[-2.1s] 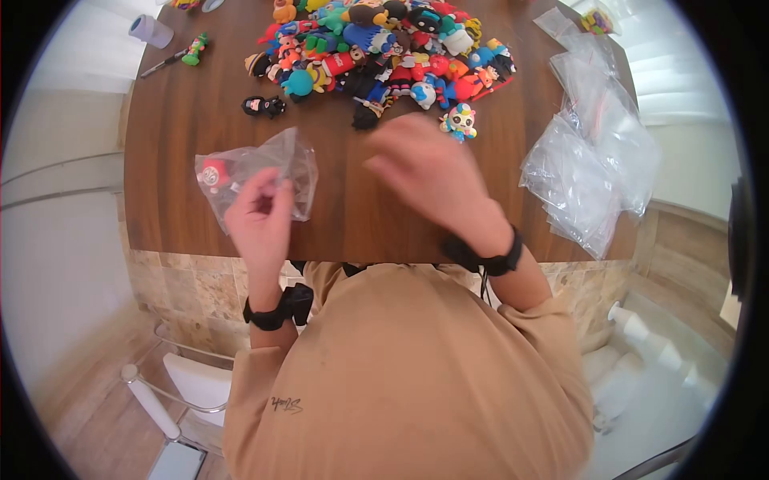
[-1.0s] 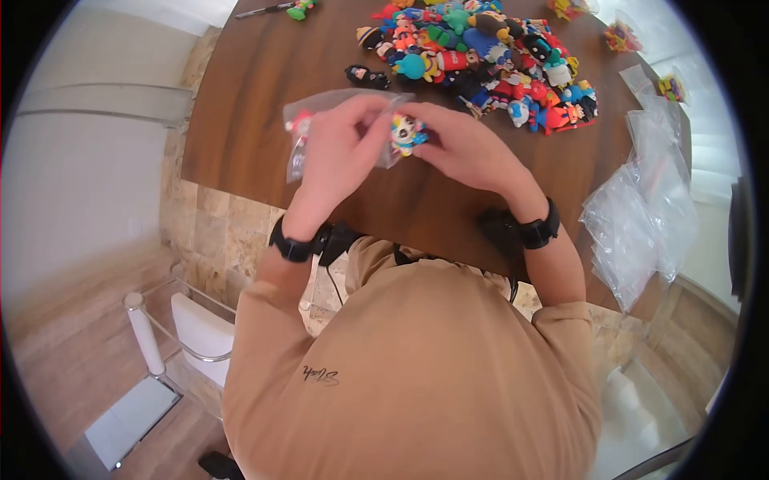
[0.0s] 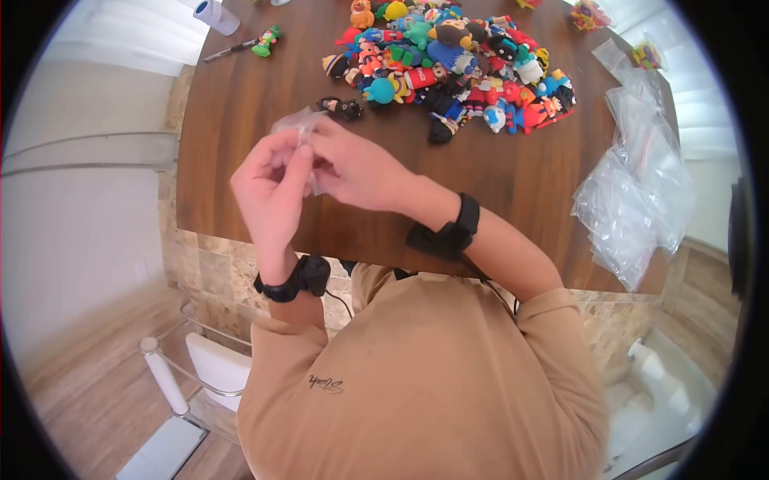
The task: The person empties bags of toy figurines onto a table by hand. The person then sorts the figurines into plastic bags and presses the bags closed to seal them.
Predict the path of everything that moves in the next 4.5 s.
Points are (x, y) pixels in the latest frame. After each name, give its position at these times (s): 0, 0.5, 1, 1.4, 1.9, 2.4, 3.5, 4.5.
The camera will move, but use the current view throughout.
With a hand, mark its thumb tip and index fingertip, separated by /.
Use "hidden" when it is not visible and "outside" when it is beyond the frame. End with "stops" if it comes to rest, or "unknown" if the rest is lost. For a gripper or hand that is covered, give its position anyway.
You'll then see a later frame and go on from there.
clear zip bag: (300, 146) (299, 159) (327, 170) (316, 181) (319, 178) (301, 174) (321, 164) (325, 167)
white rainbow unicorn figurine: hidden hidden hidden hidden (277, 194) (268, 199) (280, 192) (291, 186)
red-hooded figurine: hidden hidden hidden (283, 165) (288, 162) (281, 166) (287, 165) (299, 158)
small black figurine: (341, 108) (341, 108) (341, 108) (341, 108) (327, 112) (366, 158) hidden hidden
left hand: (304, 147)/(305, 136) (285, 144)/(287, 133) (325, 158)/(327, 147) (328, 162)/(331, 152) (340, 159)/(343, 153) (338, 154)/(340, 146) (370, 147)/(371, 143) (386, 151)/(386, 147)
right hand: (308, 180)/(295, 154) (302, 176)/(301, 169) (344, 173)/(349, 170) (353, 171)/(347, 169) (340, 114)/(322, 97) (354, 176)/(348, 151) (422, 92)/(406, 72) (397, 178)/(388, 171)

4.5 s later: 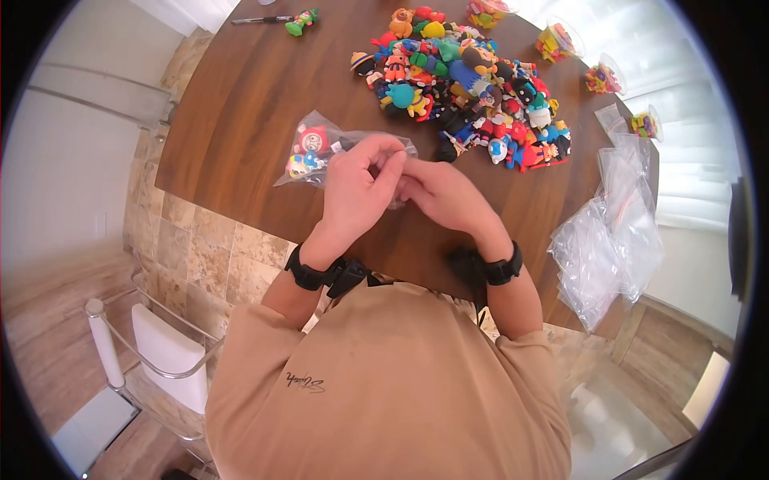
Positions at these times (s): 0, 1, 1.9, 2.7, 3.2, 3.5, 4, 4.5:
clear zip bag: (336, 156) (361, 149) (367, 166) (364, 131) (314, 108) (377, 142) (362, 129) (361, 127)
white rainbow unicorn figurine: (303, 164) (323, 162) hidden (345, 155) (331, 143) (323, 137) (311, 127) (315, 129)
red-hooded figurine: (312, 140) (319, 138) hidden (340, 126) (333, 117) (329, 112) (322, 104) (326, 104)
red cola can figurine: hidden hidden hidden (374, 144) (305, 123) (351, 140) stops
black and blue figurine: (455, 125) (476, 139) (368, 177) hidden hidden hidden (341, 118) (342, 118)
black-haired figurine in red and yellow: (449, 149) (449, 149) (449, 149) (449, 149) (449, 149) (449, 149) (439, 156) (394, 145)
left hand: (399, 156)/(399, 152) (425, 125)/(425, 123) (437, 146)/(441, 139) (364, 80)/(364, 85) (305, 51)/(307, 55) (399, 94)/(389, 93) (386, 162)/(374, 162) (391, 167)/(381, 170)
right hand: (402, 184)/(393, 175) (464, 158)/(477, 130) (407, 191)/(398, 174) (388, 197)/(388, 191) (318, 181)/(316, 173) (388, 191)/(385, 183) (454, 167)/(452, 146) (393, 159)/(387, 142)

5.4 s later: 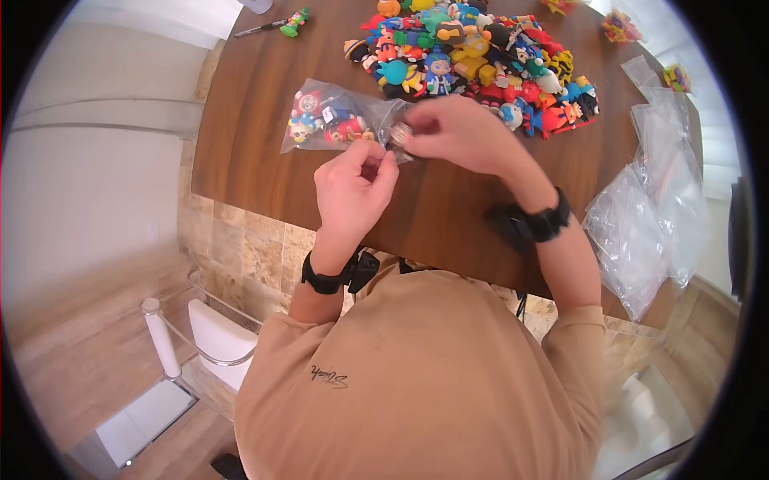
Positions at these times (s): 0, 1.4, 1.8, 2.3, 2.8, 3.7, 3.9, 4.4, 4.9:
clear zip bag: (346, 120) (381, 145) (401, 151) (439, 161) (450, 163) (437, 151) (437, 153) (453, 184) (452, 186)
white rainbow unicorn figurine: (302, 127) hidden (351, 169) hidden hidden hidden hidden hidden hidden
red-hooded figurine: (308, 103) (324, 123) hidden hidden hidden hidden hidden hidden hidden
black-haired figurine in red and yellow: hidden hidden (403, 161) hidden hidden (465, 171) (466, 172) (454, 197) (453, 195)
brown round-headed figurine: (402, 132) hidden hidden (428, 179) (428, 187) (430, 160) (430, 162) hidden hidden
left hand: (390, 154)/(381, 158) (425, 124)/(421, 107) (412, 104)/(419, 103) (361, 121)/(378, 114) (420, 167)/(415, 142) (357, 118)/(360, 103) (352, 123)/(379, 79) (469, 162)/(485, 124) (494, 168)/(501, 158)
right hand: (420, 141)/(417, 130) (435, 183)/(440, 179) (460, 183)/(459, 183) (507, 185)/(515, 178) (515, 188)/(523, 184) (521, 138)/(518, 126) (516, 142)/(515, 130) (507, 158)/(507, 145) (515, 153)/(514, 138)

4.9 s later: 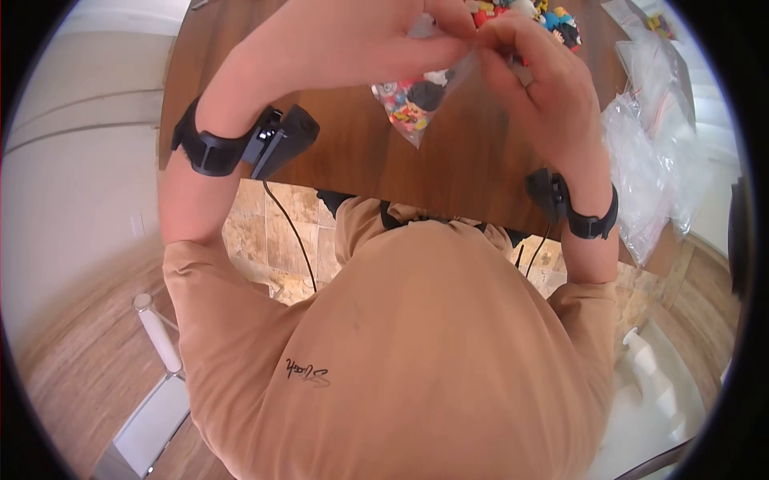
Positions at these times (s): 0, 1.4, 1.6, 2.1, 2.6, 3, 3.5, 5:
clear zip bag: (417, 90) (480, 127) (487, 127) (496, 130) (503, 134) (488, 125) (494, 113) (531, 137)
black-haired figurine in red and yellow: (421, 102) hidden hidden hidden hidden (520, 154) (526, 145) hidden
brown round-headed figurine: hidden hidden hidden hidden hidden (471, 125) (490, 123) hidden
left hand: (462, 52)/(470, 46) (500, 97)/(504, 84) (502, 98)/(500, 85) (502, 108)/(507, 94) (504, 119)/(508, 103) (429, 107)/(436, 79) (418, 77)/(424, 70) (541, 117)/(550, 104)
right hand: (489, 54)/(485, 38) (516, 93)/(522, 82) (522, 98)/(528, 86) (537, 105)/(544, 95) (544, 120)/(548, 107) (558, 124)/(565, 113) (590, 118)/(592, 110) (572, 129)/(580, 114)

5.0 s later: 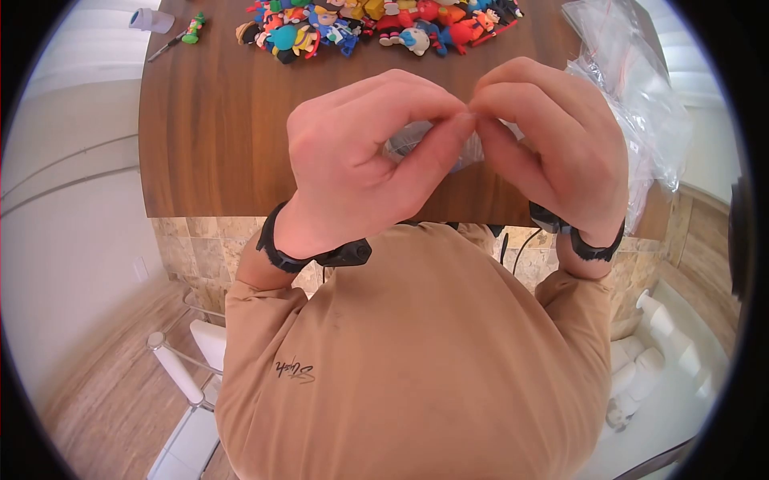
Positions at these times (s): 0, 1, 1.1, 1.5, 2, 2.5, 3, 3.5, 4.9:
clear zip bag: (439, 142) (428, 137) (426, 138) (426, 132) (441, 121) (438, 116) (429, 102) (409, 105) (452, 133)
black-haired figurine in red and yellow: hidden hidden hidden hidden hidden hidden (464, 120) (454, 132) (460, 147)
brown round-headed figurine: hidden hidden hidden hidden (431, 121) (431, 115) (420, 106) (402, 118) hidden
left hand: (448, 118)/(450, 103) (417, 115)/(424, 101) (420, 113)/(424, 101) (408, 104)/(400, 94) (385, 100)/(381, 93) (373, 96)/(372, 86) (345, 79)/(348, 69) (324, 88)/(324, 72) (454, 97)/(458, 85)
right hand: (491, 119)/(488, 104) (460, 117)/(457, 103) (458, 118)/(454, 105) (476, 116)/(473, 106) (535, 115)/(544, 109) (541, 111)/(546, 106) (532, 89)/(531, 82) (500, 90)/(506, 80) (497, 101)/(503, 93)

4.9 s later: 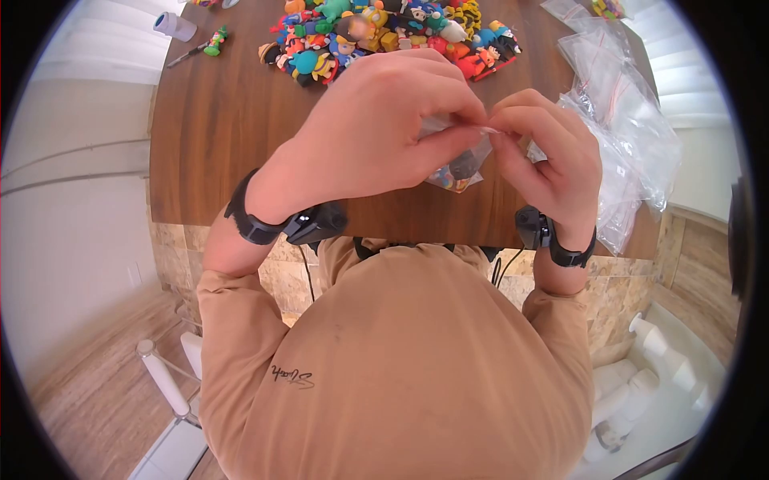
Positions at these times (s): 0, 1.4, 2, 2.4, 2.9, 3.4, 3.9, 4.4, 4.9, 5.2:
clear zip bag: (457, 158) (457, 155) (460, 151) (461, 151) (444, 148) (443, 135) (456, 135) (466, 150) (461, 140) (463, 139)
left hand: (459, 128)/(463, 118) (463, 128)/(458, 123) (459, 121)/(458, 114) (459, 123)/(462, 119) (419, 117)/(423, 91) (380, 101)/(392, 89) (430, 117)/(435, 110) (444, 116)/(453, 109) (443, 118)/(452, 110) (447, 118)/(461, 105)
right hand: (494, 132)/(499, 125) (492, 127)/(499, 119) (492, 125)/(496, 117) (490, 130)/(493, 119) (492, 132)/(497, 123) (520, 124)/(522, 119) (508, 138)/(496, 106) (486, 119)/(491, 105) (477, 120)/(487, 108) (479, 118)/(488, 106)

